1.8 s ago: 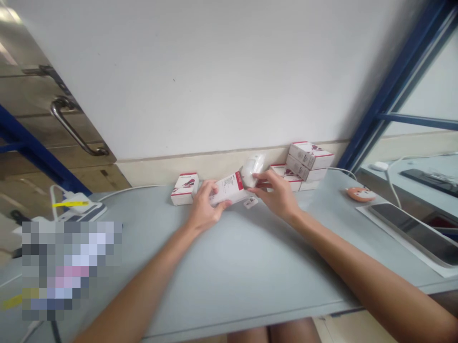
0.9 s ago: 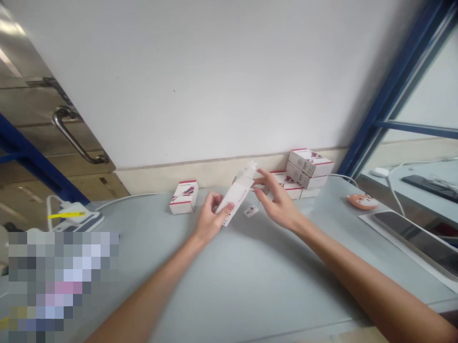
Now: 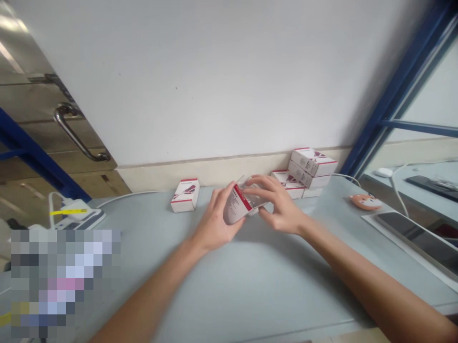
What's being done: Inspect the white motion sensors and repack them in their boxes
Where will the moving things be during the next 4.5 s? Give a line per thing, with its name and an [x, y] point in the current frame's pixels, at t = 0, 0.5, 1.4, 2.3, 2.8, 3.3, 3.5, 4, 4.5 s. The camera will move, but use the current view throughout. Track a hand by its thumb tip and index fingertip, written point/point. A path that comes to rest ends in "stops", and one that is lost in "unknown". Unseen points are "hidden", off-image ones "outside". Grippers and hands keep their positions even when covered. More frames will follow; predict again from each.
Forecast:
white and red cardboard box: [237, 204] [224, 200] [235, 206] [231, 207] [233, 199] [234, 200] [233, 204] [239, 211] [241, 214]
small white mounting bracket: [253, 211] [253, 211] [237, 201] [232, 194] [237, 198] [238, 200] [237, 197] [238, 197] hidden
small white ball joint piece: hidden hidden hidden hidden [265, 178] [243, 190] hidden hidden hidden
left hand: [243, 218]/[235, 182] [235, 203]/[220, 196] [243, 212]/[233, 203] [231, 202]/[220, 195] [238, 205]/[232, 200] [239, 208]/[235, 202] [239, 206]/[227, 197] [239, 206]/[223, 194] [238, 205]/[236, 200]
right hand: [263, 210]/[240, 195] [264, 196]/[252, 190] [248, 202]/[238, 204] [263, 197]/[258, 193] [266, 183]/[263, 174] [251, 198]/[244, 194] [252, 197]/[243, 187] [252, 197]/[250, 184] [250, 199]/[253, 192]

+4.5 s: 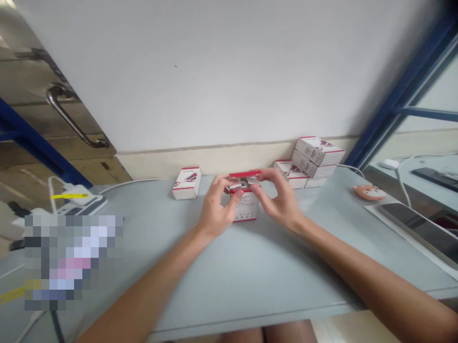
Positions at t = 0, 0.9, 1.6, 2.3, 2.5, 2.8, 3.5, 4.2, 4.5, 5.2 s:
white and red cardboard box: [244, 200] [233, 187] [211, 183] [208, 178] stops
white and red cardboard box: [291, 173] [291, 173] [291, 173] [291, 173] [291, 173] [292, 166] [247, 180] [258, 188] [274, 202] [255, 192]
left hand: [240, 191]/[239, 187] [218, 177]/[216, 177] [193, 180]/[197, 178] [200, 180]/[198, 176] [199, 179]/[199, 173] [230, 192]/[236, 186] [243, 186]/[235, 179] [259, 211]/[252, 186] [258, 219]/[273, 215] [254, 206]/[247, 200]
right hand: [253, 186]/[257, 179] [243, 208]/[244, 171] [226, 196]/[211, 190] [247, 185]/[237, 178] [274, 176]/[275, 163] [278, 179]/[276, 167] [257, 183]/[249, 181] [267, 187]/[270, 194] [269, 172]/[275, 195] [260, 190]/[255, 177]

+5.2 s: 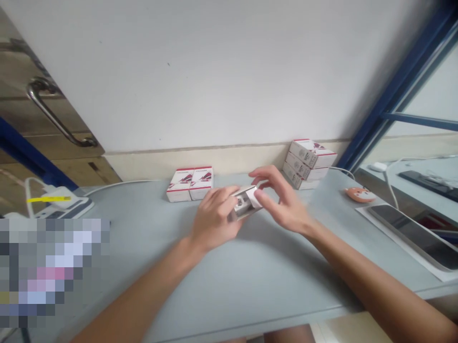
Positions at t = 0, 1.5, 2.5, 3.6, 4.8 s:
white and red cardboard box: [245, 202] [232, 192] [234, 194] [230, 191] [251, 188]
small white mounting bracket: [242, 203] [236, 188] hidden [269, 190] [269, 190]
small white ball joint piece: hidden [270, 184] hidden [272, 201] [272, 201]
left hand: [248, 210]/[241, 204] [231, 196]/[232, 185] [228, 201]/[239, 195] [230, 196]/[233, 186] [241, 203]/[241, 184]
right hand: [253, 194]/[249, 181] [267, 186]/[266, 185] [247, 192]/[248, 194] [277, 179]/[273, 176] [266, 174]/[265, 176]

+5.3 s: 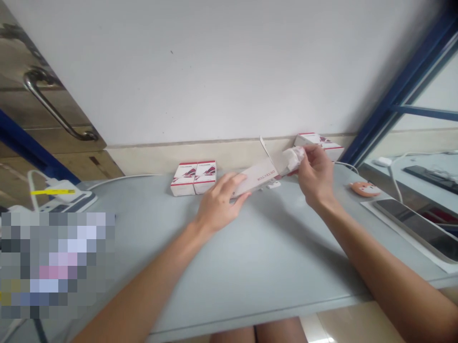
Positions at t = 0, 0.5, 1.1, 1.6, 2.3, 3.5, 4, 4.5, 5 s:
white and red cardboard box: [255, 177] [246, 175] stops
white motion sensor: [288, 161] [296, 156] [266, 179] [256, 196] [252, 209] [249, 216] stops
clear plastic bag: [291, 159] [301, 154] [269, 176] [261, 188] [280, 167] [276, 168] stops
left hand: [247, 193]/[247, 179] [236, 186]/[237, 175] [257, 193]/[248, 180] [249, 185]/[260, 190] [253, 198]/[261, 198] [244, 207]/[257, 210] [246, 208]/[261, 214] stops
right hand: [298, 148]/[295, 155] [330, 137]/[326, 146] [280, 160]/[282, 169] [275, 161]/[274, 168] [275, 174]/[273, 163] [329, 130]/[319, 142] [335, 128]/[322, 136] [312, 143]/[311, 144] [312, 145]/[315, 133]

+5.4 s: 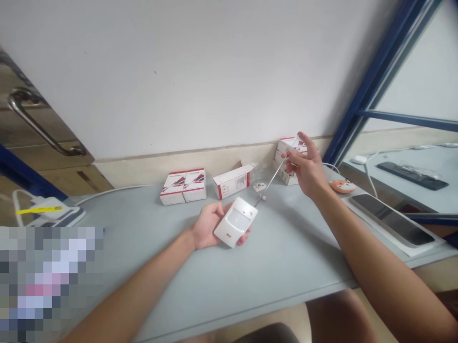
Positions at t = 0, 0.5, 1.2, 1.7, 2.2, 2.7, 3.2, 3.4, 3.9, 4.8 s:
white motion sensor: [235, 222] [234, 220] [229, 211] [232, 207] [232, 208] [235, 212] [232, 209] [233, 210] [231, 204] [239, 206]
clear plastic bag: [260, 173] [260, 173] [260, 173] [260, 173] [262, 158] [261, 175] [249, 180] [250, 180] [237, 182] [238, 184]
left hand: [227, 214]/[246, 213] [227, 213]/[243, 211] [221, 206]/[235, 196] [225, 200]/[235, 195] [225, 201]/[235, 196] [227, 204]/[239, 198] [224, 202]/[239, 197] [226, 203]/[238, 194] [224, 199]/[231, 188] [238, 204]/[232, 186]
right hand: [288, 153]/[297, 135] [283, 156]/[289, 154] [247, 192]/[244, 194] [257, 186]/[253, 182] [269, 163]/[270, 159] [271, 169]/[277, 157] [260, 178]/[259, 170] [258, 177]/[256, 173] [246, 184]/[243, 176] [246, 205]/[237, 188]

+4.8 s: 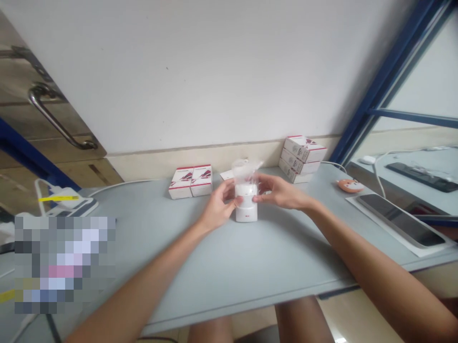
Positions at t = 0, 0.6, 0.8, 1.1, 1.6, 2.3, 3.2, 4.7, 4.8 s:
white motion sensor: [246, 201] [246, 195] [246, 196] [245, 196] [241, 193] [227, 185] [236, 180] stops
clear plastic bag: [245, 179] [248, 189] [246, 191] [245, 193] [240, 191] [225, 184] [234, 179] [236, 177] [235, 182]
left hand: [246, 198]/[239, 181] [245, 209]/[245, 192] [244, 215]/[245, 195] [250, 207]/[246, 192] [247, 197]/[241, 191] [230, 182]/[230, 179] [241, 196]/[218, 163] [239, 181]/[238, 187] [230, 175]/[232, 191]
right hand: [253, 200]/[244, 184] [251, 209]/[247, 198] [250, 206]/[246, 199] [249, 213]/[245, 206] [247, 214]/[242, 208] [241, 190]/[244, 190] [252, 186]/[253, 183] [253, 181]/[258, 187] [254, 178]/[259, 186]

